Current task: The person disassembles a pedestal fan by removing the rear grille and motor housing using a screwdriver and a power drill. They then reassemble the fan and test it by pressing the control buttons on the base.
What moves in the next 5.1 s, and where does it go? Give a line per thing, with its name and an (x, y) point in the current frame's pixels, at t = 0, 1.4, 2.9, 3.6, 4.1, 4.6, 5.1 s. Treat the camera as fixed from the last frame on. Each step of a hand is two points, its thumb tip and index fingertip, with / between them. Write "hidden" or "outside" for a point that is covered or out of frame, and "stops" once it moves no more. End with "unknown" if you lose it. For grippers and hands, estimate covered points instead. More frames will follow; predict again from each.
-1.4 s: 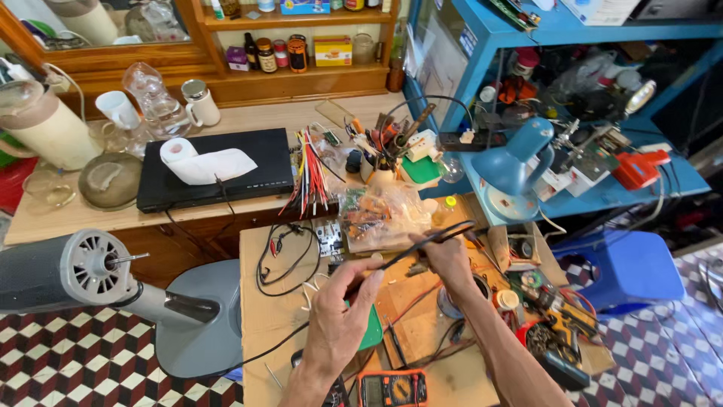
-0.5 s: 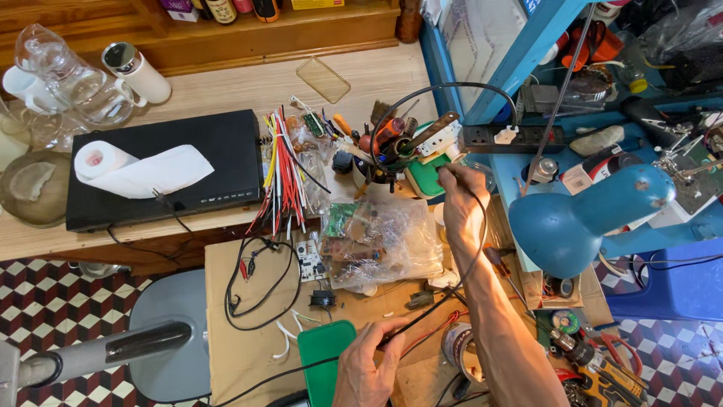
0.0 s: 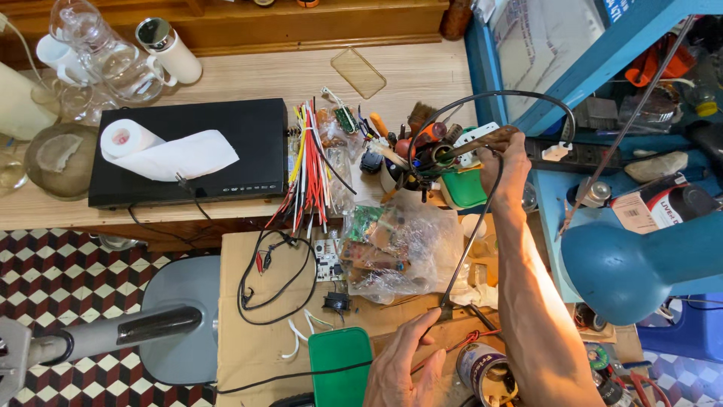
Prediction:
gray pedestal fan without blades: (62, 345) (62, 345) (62, 345) (44, 349) outside outside outside
black power cord with plug: (454, 283) (451, 292) (392, 344) (354, 343) stops
black analog multimeter: (294, 402) (294, 402) (294, 402) outside outside outside outside
looped black lead with alligator clips: (276, 275) (276, 275) (276, 275) (276, 275) (276, 275) (275, 267) (302, 271)
left hand: (438, 354)/(431, 311) (430, 349)/(423, 309) outside/(195, 399) (116, 333)/(66, 333) (73, 343)/(61, 322) (81, 335)/(67, 325) (61, 327)/(61, 320)
right hand: (483, 148)/(498, 138) (478, 159)/(484, 154) (445, 286)/(457, 268) outside outside (265, 316)/(263, 305) (312, 319)/(318, 313)

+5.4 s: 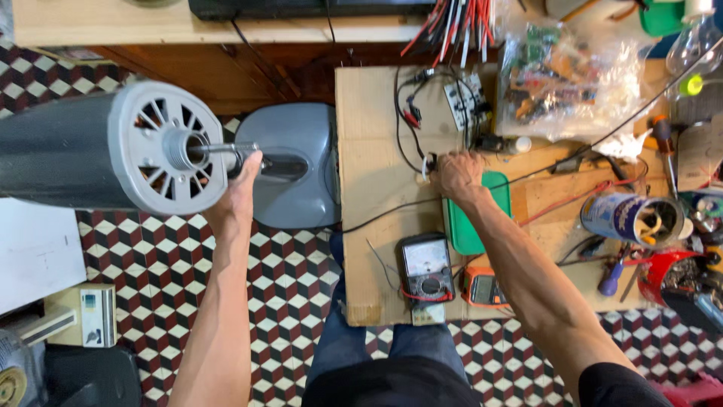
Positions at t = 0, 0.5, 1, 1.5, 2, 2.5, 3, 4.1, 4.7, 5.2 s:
gray pedestal fan without blades: (169, 153) (183, 153) (192, 152) (190, 148) (184, 152) (147, 169) (223, 254) (406, 338) (355, 352) (352, 343)
black analog multimeter: (427, 269) (435, 266) (452, 272) (500, 241) (523, 226) stops
small beige socket plate: (428, 313) (428, 313) (428, 313) (428, 313) (428, 313) (431, 310) (434, 307) (550, 285) (578, 241) (576, 269)
short white cable: (427, 167) (456, 163) stops
thin wire tie: (383, 266) (383, 266) (383, 266) (383, 266) (380, 272) (416, 279) hidden hidden hidden hidden
left hand: (257, 157)/(229, 153) (264, 161)/(228, 153) (273, 163)/(227, 153) (272, 160)/(223, 150) (269, 164)/(225, 150) (230, 182)/(197, 169) (320, 251)/(286, 225) (414, 309)/(435, 303) (404, 308)/(393, 302) (400, 310)/(384, 311)
right hand: (434, 171)/(441, 165) (408, 277)/(449, 246) (425, 286)/(458, 248) (468, 251)/(522, 219) (383, 276)/(390, 266) (419, 277)/(414, 277) (437, 276)/(429, 277) (511, 277)/(542, 269) (543, 243)/(552, 233) (443, 267)/(439, 260)

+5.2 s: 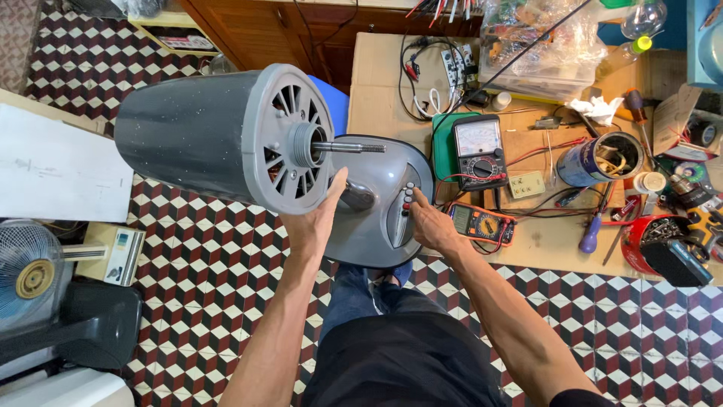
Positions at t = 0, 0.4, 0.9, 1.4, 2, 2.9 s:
gray pedestal fan without blades: (288, 153) (280, 133) (294, 140) (302, 144) (301, 133) (305, 126)
left hand: (348, 176)/(333, 175) (330, 170)/(323, 171) (333, 181)/(340, 167) (334, 174)/(326, 171) (340, 173)/(331, 169) (345, 172)/(338, 163)
right hand: (419, 219)/(418, 213) (423, 222)/(418, 214) (413, 209)/(408, 201) (416, 208)/(410, 199) (415, 224)/(408, 210) (415, 236)/(409, 219)

